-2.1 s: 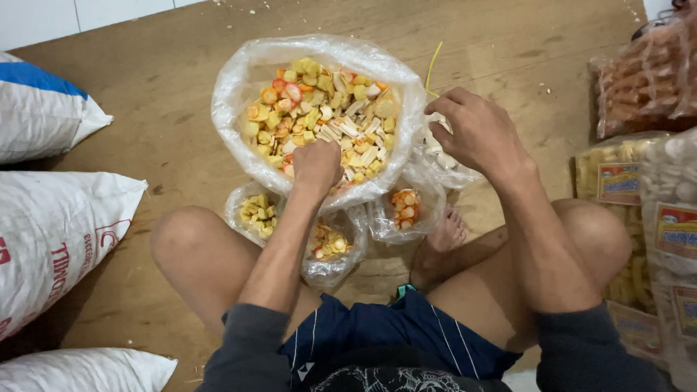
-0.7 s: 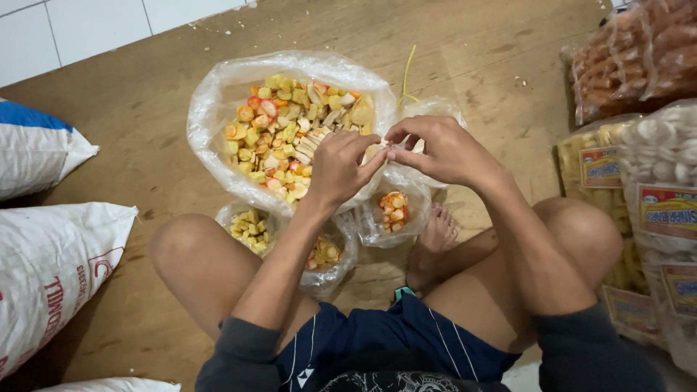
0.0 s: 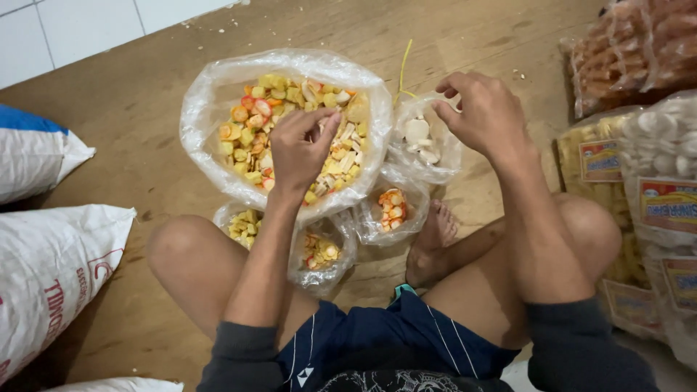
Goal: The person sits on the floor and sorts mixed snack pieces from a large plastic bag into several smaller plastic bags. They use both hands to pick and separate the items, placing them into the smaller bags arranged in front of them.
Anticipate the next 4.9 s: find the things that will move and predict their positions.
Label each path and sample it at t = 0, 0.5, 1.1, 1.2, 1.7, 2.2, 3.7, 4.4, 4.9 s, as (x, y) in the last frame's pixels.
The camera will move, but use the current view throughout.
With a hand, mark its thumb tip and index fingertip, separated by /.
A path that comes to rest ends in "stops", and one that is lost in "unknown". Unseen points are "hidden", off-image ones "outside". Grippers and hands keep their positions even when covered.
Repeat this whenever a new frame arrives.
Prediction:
left hand: (339, 117)/(337, 113) (280, 122)/(271, 111) (242, 155)/(235, 144) (242, 157)/(234, 144) (271, 158)/(264, 142) (306, 166)/(292, 137) (356, 148)/(351, 115) (305, 156)/(296, 131) (303, 155)/(294, 134)
right hand: (436, 104)/(442, 92) (373, 120)/(372, 107) (331, 148)/(338, 137) (332, 147)/(341, 136) (324, 147)/(331, 139) (303, 157)/(305, 151) (425, 119)/(425, 104) (336, 164)/(341, 156) (335, 171)/(332, 160)

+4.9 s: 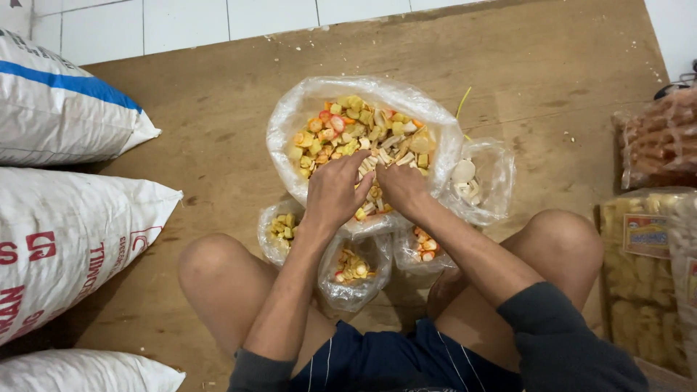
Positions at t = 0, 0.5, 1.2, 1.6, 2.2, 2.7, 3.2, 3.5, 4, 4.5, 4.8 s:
white cracker piece: hidden hidden hidden hidden hidden hidden hidden hidden hidden (392, 173) (453, 173)
left hand: (374, 174)/(370, 154) (376, 178)/(373, 159) (372, 180)/(371, 164) (372, 185)/(372, 166) (379, 197)/(378, 181) (432, 198)/(435, 184) (375, 165)/(383, 152) (364, 168)/(364, 149) (348, 171)/(347, 161) (383, 187)/(384, 180) (413, 184)/(422, 170)
right hand: (388, 195)/(386, 184) (394, 191)/(392, 188) (400, 187)/(394, 193) (398, 189)/(388, 188) (401, 196)/(396, 179) (471, 183)/(470, 177) (446, 168)/(445, 151) (403, 169)/(404, 166) (394, 177)/(398, 172) (397, 181)/(394, 165) (457, 186)/(451, 170)

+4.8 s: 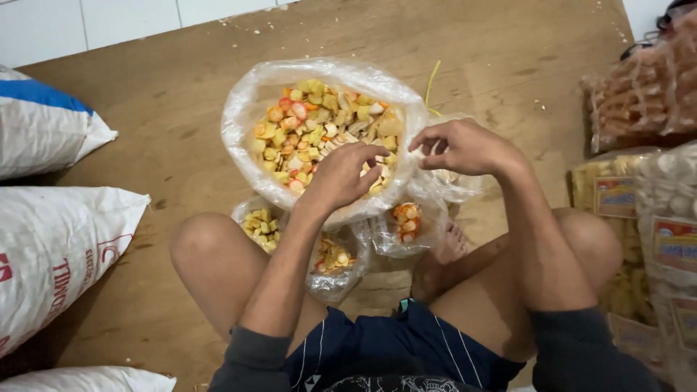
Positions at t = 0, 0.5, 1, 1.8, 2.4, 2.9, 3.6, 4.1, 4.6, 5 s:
white cracker piece: hidden hidden hidden hidden hidden hidden (328, 162) (406, 150) hidden hidden
left hand: (378, 170)/(387, 154) (391, 156)/(400, 113) (326, 158)/(318, 125) (289, 169)/(281, 140) (297, 171)/(289, 143) (297, 173)/(290, 146) (335, 192)/(331, 171) (400, 194)/(402, 158) (423, 199)/(440, 160) (349, 155)/(341, 120)
right hand: (422, 168)/(416, 152) (449, 147)/(445, 131) (371, 172)/(361, 171) (356, 182)/(350, 180) (330, 182)/(320, 156) (324, 183)/(320, 173) (336, 177)/(330, 154) (410, 158)/(405, 142) (476, 144)/(476, 121) (398, 144)/(390, 130)

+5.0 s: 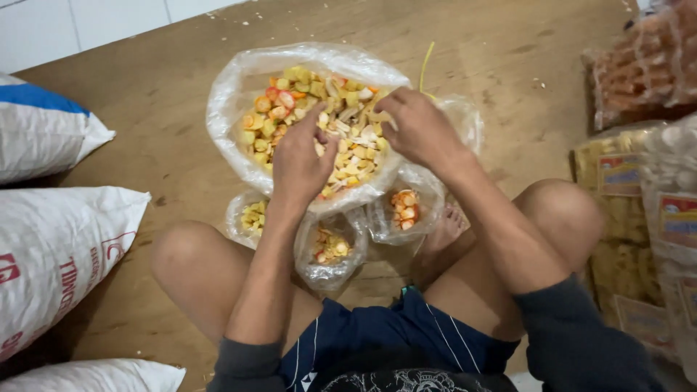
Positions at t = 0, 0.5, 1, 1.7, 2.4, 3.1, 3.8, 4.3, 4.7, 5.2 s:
small yellow-orange snack fragment: hidden hidden hidden hidden hidden hidden (310, 153) (306, 162) (300, 162) (293, 166)
left hand: (335, 141)/(325, 106) (289, 151)/(279, 121) (285, 168)/(276, 132) (257, 224)/(249, 200) (288, 182)/(288, 163) (297, 181)/(298, 162) (318, 184)/(307, 146) (313, 172)/(307, 158) (307, 173)/(302, 152) (295, 178)/(283, 165)
right hand: (386, 129)/(377, 115) (331, 147)/(308, 132) (284, 153)/(283, 129) (348, 167)/(344, 153) (351, 171)/(351, 168) (344, 189)/(344, 181) (317, 157)/(314, 147) (317, 161)/(310, 152) (307, 162)/(300, 150) (299, 174)/(287, 158)

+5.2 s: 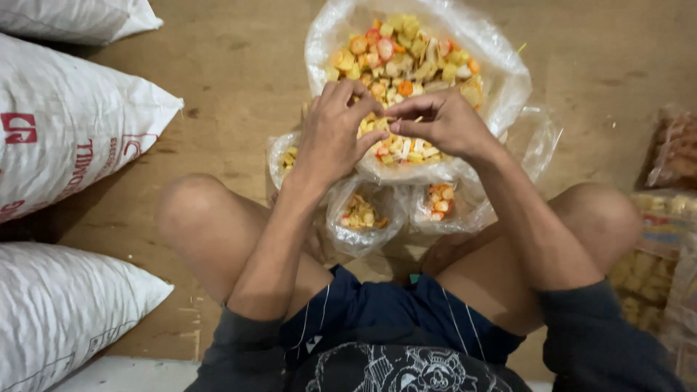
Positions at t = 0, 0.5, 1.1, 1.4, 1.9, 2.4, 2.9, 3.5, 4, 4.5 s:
small yellow-orange snack fragment: (388, 121) (409, 144) hidden hidden hidden hidden hidden hidden hidden hidden
left hand: (383, 135)/(379, 116) (409, 163)/(404, 144) (401, 103)/(421, 95) (390, 99)/(399, 85) (384, 99)/(389, 80) (378, 105)/(382, 86) (377, 138)/(384, 118) (374, 137)/(378, 119) (406, 129)/(408, 111) (426, 116)/(428, 100)
right hand: (393, 131)/(385, 111) (407, 155)/(406, 138) (438, 166)/(432, 163) (415, 207)/(389, 180) (453, 92)/(448, 71) (413, 117)/(414, 86) (412, 112)/(416, 97) (414, 114)/(414, 92) (423, 134)/(419, 102) (465, 159)/(463, 129)

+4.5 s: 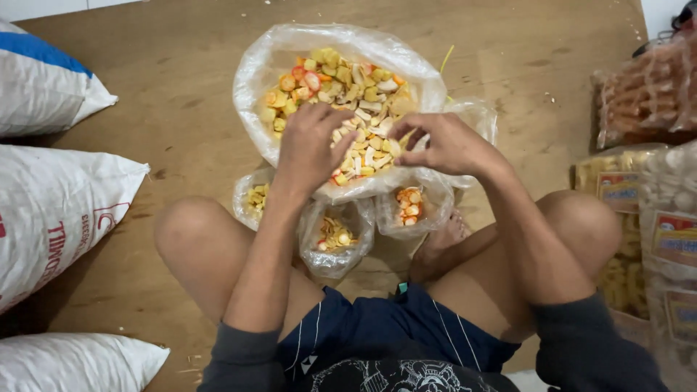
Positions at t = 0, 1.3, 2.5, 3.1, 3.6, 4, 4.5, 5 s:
yellow snack piece: hidden hidden (336, 155) (295, 183) hidden hidden hidden hidden
left hand: (357, 134)/(355, 120) (321, 144)/(324, 138) (342, 160)/(334, 148) (300, 190)/(297, 177) (284, 194)/(284, 178) (337, 168)/(342, 157) (326, 162)/(331, 153) (318, 164)/(325, 150)
right hand: (398, 165)/(391, 138) (391, 174)/(383, 160) (337, 176)/(336, 143) (313, 191)/(299, 173) (347, 160)/(344, 149) (371, 132)/(369, 96) (377, 115)/(373, 85) (354, 127)/(358, 109)

